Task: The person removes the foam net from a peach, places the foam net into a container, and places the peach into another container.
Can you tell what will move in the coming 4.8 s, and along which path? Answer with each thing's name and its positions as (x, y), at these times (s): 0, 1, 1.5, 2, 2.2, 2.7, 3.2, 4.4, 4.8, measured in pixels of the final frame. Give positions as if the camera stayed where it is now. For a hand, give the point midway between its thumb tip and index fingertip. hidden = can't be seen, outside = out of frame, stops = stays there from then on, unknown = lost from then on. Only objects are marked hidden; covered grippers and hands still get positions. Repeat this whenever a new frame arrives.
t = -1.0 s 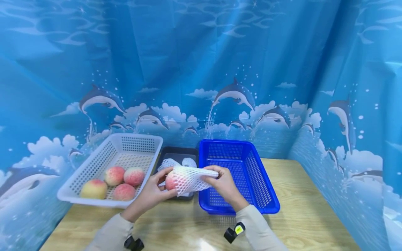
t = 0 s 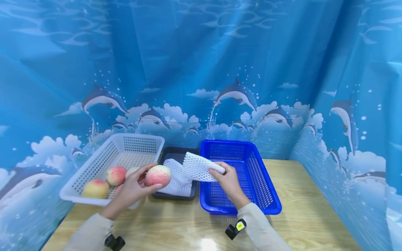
pink and yellow peach: (158, 176) (136, 170) (131, 167) (128, 164) (127, 160) (130, 151) (135, 149) (139, 153) (141, 154)
white foam net sleeve: (201, 168) (195, 148) (191, 148) (187, 146) (186, 146) (181, 149) (179, 161) (179, 159) (180, 158)
left hand: (159, 173) (137, 164) (131, 161) (128, 158) (127, 155) (130, 146) (134, 145) (139, 149) (140, 149)
right hand: (209, 168) (202, 151) (200, 151) (195, 150) (193, 150) (189, 151) (178, 169) (175, 162) (179, 155)

